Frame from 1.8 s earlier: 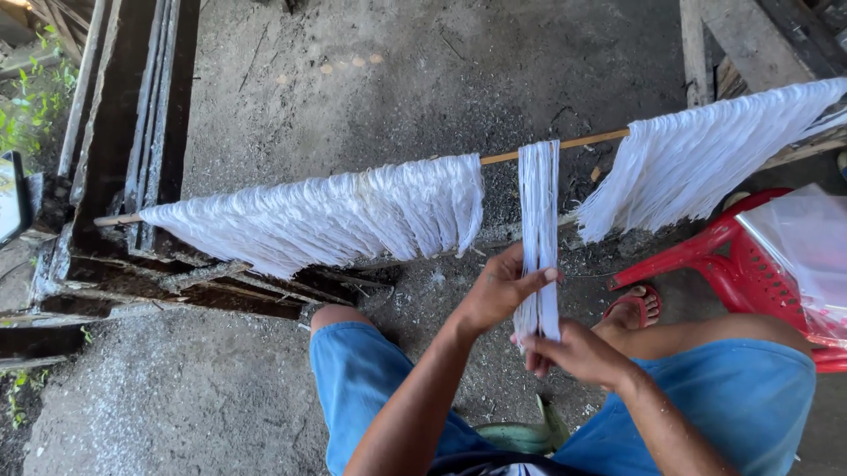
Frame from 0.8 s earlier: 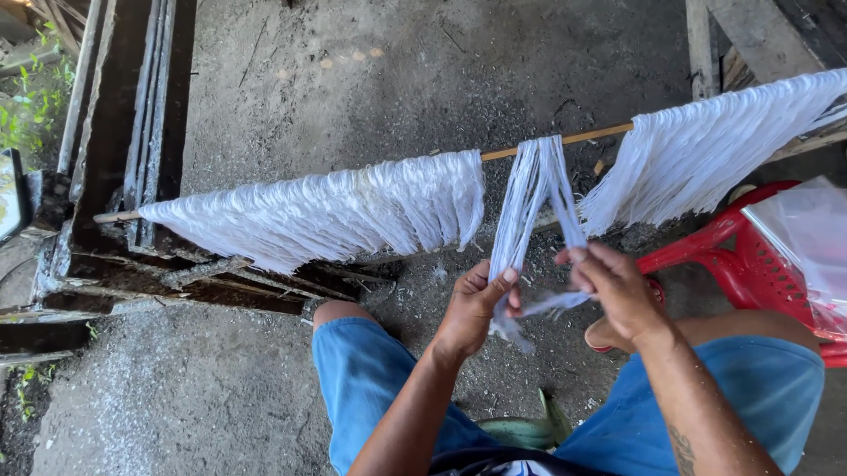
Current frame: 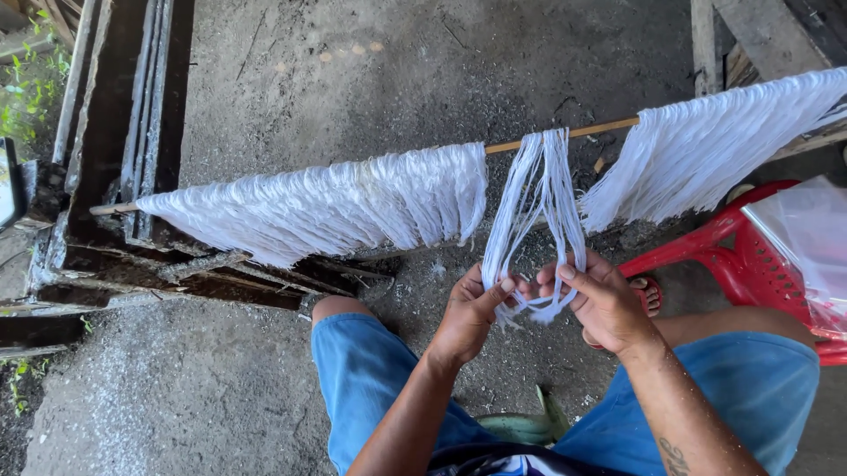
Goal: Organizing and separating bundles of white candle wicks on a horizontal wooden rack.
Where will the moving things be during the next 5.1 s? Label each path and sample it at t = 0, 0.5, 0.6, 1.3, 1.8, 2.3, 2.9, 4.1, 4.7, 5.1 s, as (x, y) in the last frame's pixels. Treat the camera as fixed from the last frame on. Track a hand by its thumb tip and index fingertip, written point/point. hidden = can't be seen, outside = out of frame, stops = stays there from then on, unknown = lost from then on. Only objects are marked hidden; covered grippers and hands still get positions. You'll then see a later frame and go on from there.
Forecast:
left hand: (514, 280)/(511, 278) (508, 286)/(508, 296) (529, 277)/(524, 274) (538, 268)/(535, 260) (507, 262)/(518, 269) (556, 253)/(554, 249) (568, 277)/(553, 277) (541, 284)/(533, 288) (522, 279)/(518, 283) (534, 301)/(527, 306)
right hand: (558, 270)/(556, 268) (577, 263)/(576, 271) (554, 276)/(555, 277) (583, 269)/(586, 264) (597, 250)/(582, 264) (546, 314)/(540, 332) (553, 262)/(552, 258) (531, 257)/(528, 255) (551, 261)/(552, 261) (559, 254)/(546, 253)

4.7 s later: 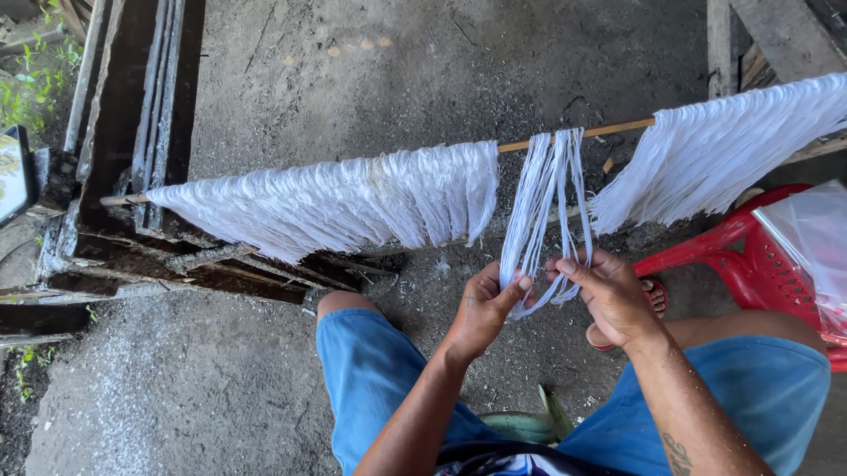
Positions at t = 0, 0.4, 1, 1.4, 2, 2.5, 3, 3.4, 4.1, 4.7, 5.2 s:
left hand: (530, 278)/(527, 282) (543, 300)/(535, 305) (526, 280)/(521, 281) (533, 287)/(525, 288) (526, 293)/(521, 278) (527, 289)/(521, 294) (532, 287)/(531, 279) (547, 307)/(539, 305) (546, 313)/(538, 309) (529, 320)/(538, 334) (520, 289)/(520, 290)
right hand: (560, 260)/(561, 260) (569, 253)/(556, 252) (531, 265)/(535, 266) (520, 276)/(521, 278) (547, 285)/(545, 282) (564, 287)/(565, 280) (551, 281)/(548, 275) (543, 288)/(540, 288) (534, 289)/(525, 290) (573, 258)/(575, 253) (531, 276)/(533, 275)

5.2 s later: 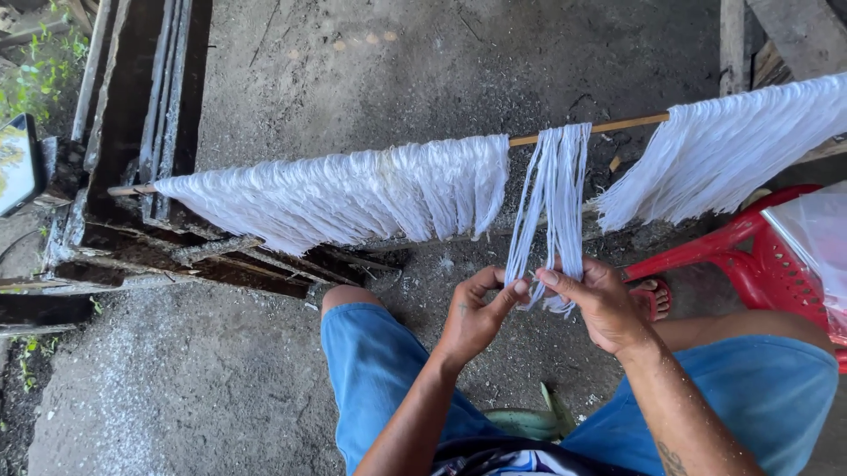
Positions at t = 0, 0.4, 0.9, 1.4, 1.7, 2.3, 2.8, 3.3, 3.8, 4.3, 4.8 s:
bundle of white candle wicks: (557, 209) (560, 206) (564, 205) (558, 218) (668, 189) hidden hidden hidden hidden hidden hidden
bundle of white candle wicks: hidden hidden hidden hidden hidden (488, 188) (539, 173) (542, 215) (546, 202) (550, 199) (572, 184)
left hand: (528, 286)/(528, 287) (524, 291)/(520, 289) (512, 294)/(511, 302) (536, 323)/(544, 343) (528, 311)/(529, 307) (488, 154)/(491, 136) (501, 163)/(490, 142) (523, 229)/(523, 206) (547, 248)/(542, 241) (507, 241)/(521, 239) (474, 246)/(481, 250)
right hand: (539, 273)/(541, 272) (546, 269)/(547, 270) (566, 261)/(562, 266) (552, 279)/(528, 277) (673, 248)/(660, 250) (524, 177)/(521, 150) (536, 159)/(528, 159) (524, 284)/(515, 299) (553, 247)/(547, 242) (571, 244)/(555, 252) (613, 235)/(596, 254)

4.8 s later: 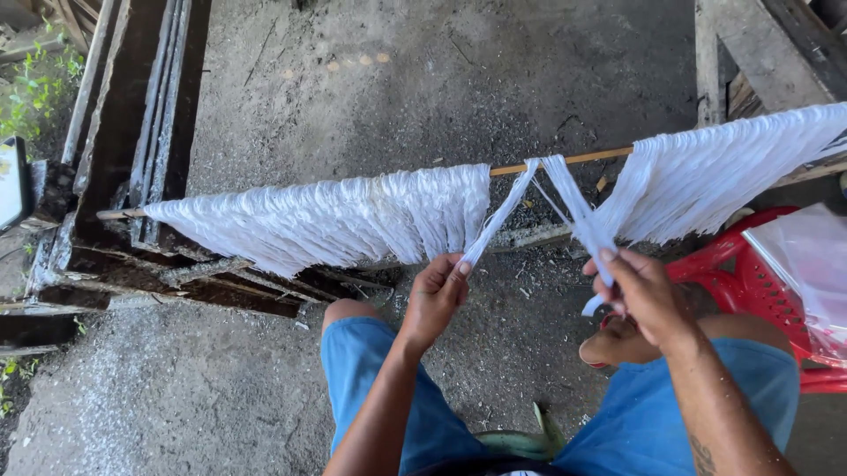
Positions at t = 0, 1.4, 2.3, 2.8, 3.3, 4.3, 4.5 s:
bundle of white candle wicks: (562, 205) (538, 223) (542, 229) (542, 223) (538, 216) (537, 219) (542, 221)
left hand: (467, 266)/(474, 269) (539, 287)/(535, 285) (549, 283)/(542, 287) (558, 283)/(555, 284) (545, 276)/(539, 279) (516, 297)/(517, 292) (529, 303)/(526, 299)
right hand: (604, 255)/(587, 274) (576, 278)/(558, 274) (563, 298)/(569, 296) (551, 298)/(560, 297) (583, 257)/(583, 258) (574, 268)/(558, 263) (542, 276)/(536, 270)

